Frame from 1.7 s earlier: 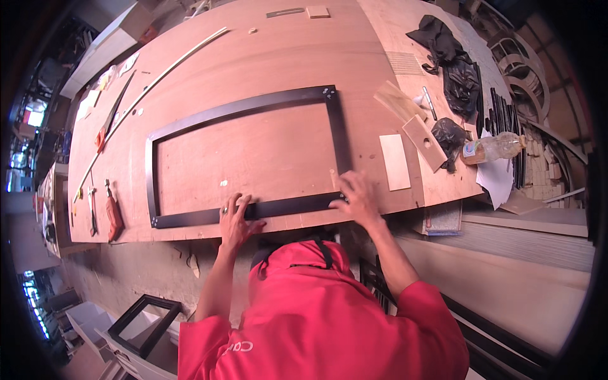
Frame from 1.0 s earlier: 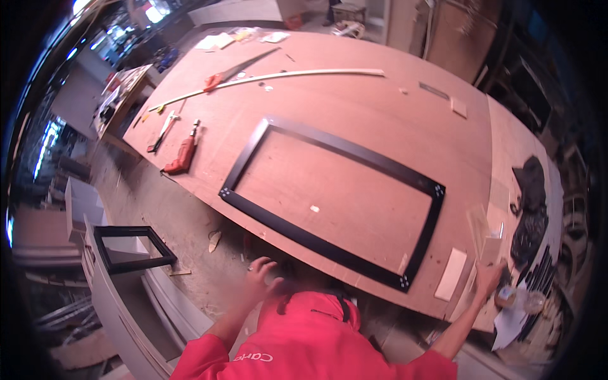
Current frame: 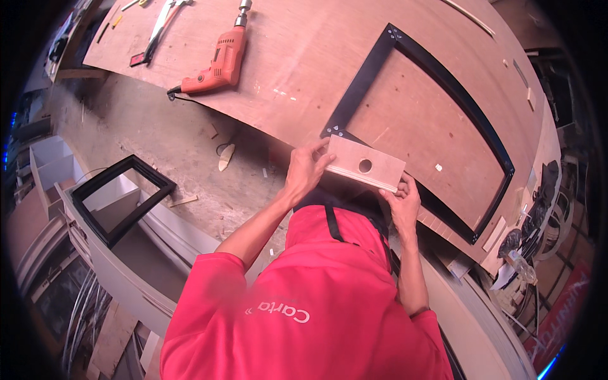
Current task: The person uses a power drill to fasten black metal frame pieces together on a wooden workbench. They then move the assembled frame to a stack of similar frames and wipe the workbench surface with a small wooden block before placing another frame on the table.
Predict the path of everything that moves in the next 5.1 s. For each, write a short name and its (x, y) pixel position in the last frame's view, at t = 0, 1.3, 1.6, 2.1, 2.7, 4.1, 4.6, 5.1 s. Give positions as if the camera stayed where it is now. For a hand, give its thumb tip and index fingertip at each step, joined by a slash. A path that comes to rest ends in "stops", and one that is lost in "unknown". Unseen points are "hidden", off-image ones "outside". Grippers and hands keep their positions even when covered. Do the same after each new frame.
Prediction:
wooden jig block with round hole: (366, 164) (443, 180) (439, 180) (378, 160) (360, 143) (368, 156) (358, 149) (357, 147)
left hand: (332, 155)/(327, 143) (328, 158)/(332, 128) (324, 145)/(330, 126) (322, 143)/(320, 126) (329, 146)/(323, 130) (351, 174)/(365, 131) (324, 156)/(319, 120) (321, 149)/(318, 135)
right hand: (381, 189)/(395, 172) (421, 206)/(450, 198) (417, 207)/(445, 201) (386, 192)/(407, 163) (377, 176)/(394, 139) (385, 185)/(425, 157) (375, 182)/(400, 154) (375, 180)/(396, 150)

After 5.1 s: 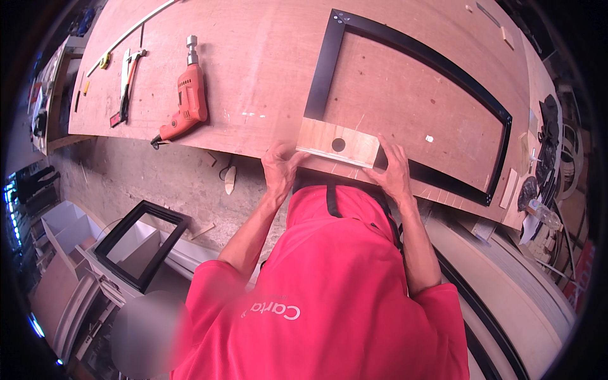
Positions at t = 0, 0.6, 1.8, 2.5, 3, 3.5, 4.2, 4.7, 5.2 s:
orange power drill: (191, 94) (191, 94) (197, 93) (383, 226) (458, 236) (460, 209) (399, 167) (401, 164) (397, 168)
left hand: (306, 154)/(299, 142) (304, 153)/(297, 144) (209, 83)/(185, 75) (387, 214)/(366, 196) (460, 240)/(443, 223) (305, 145)/(272, 142) (320, 144)/(305, 141) (321, 145)/(309, 144) (323, 146)/(310, 145)
right hand: (368, 169)/(380, 134) (366, 168)/(379, 133) (409, 193)/(437, 175) (375, 262)/(403, 220) (449, 259)/(456, 237) (462, 240)/(471, 210) (419, 199)/(417, 147) (420, 197)/(418, 145) (417, 199)/(413, 147)

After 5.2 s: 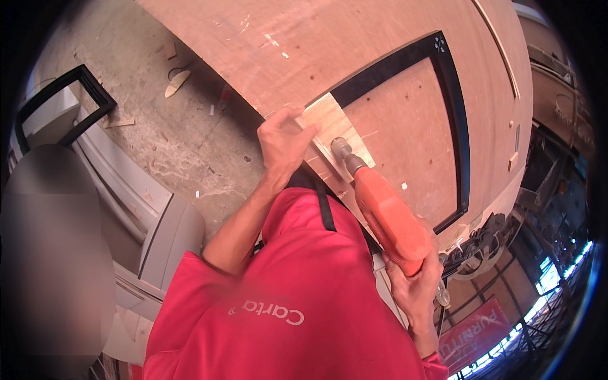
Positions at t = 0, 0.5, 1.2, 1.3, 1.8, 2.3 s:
orange power drill: (389, 217) (381, 215) (376, 215) stops
right hand: (387, 254)/(418, 215) (387, 261)/(413, 213) (382, 266)/(405, 206) stops

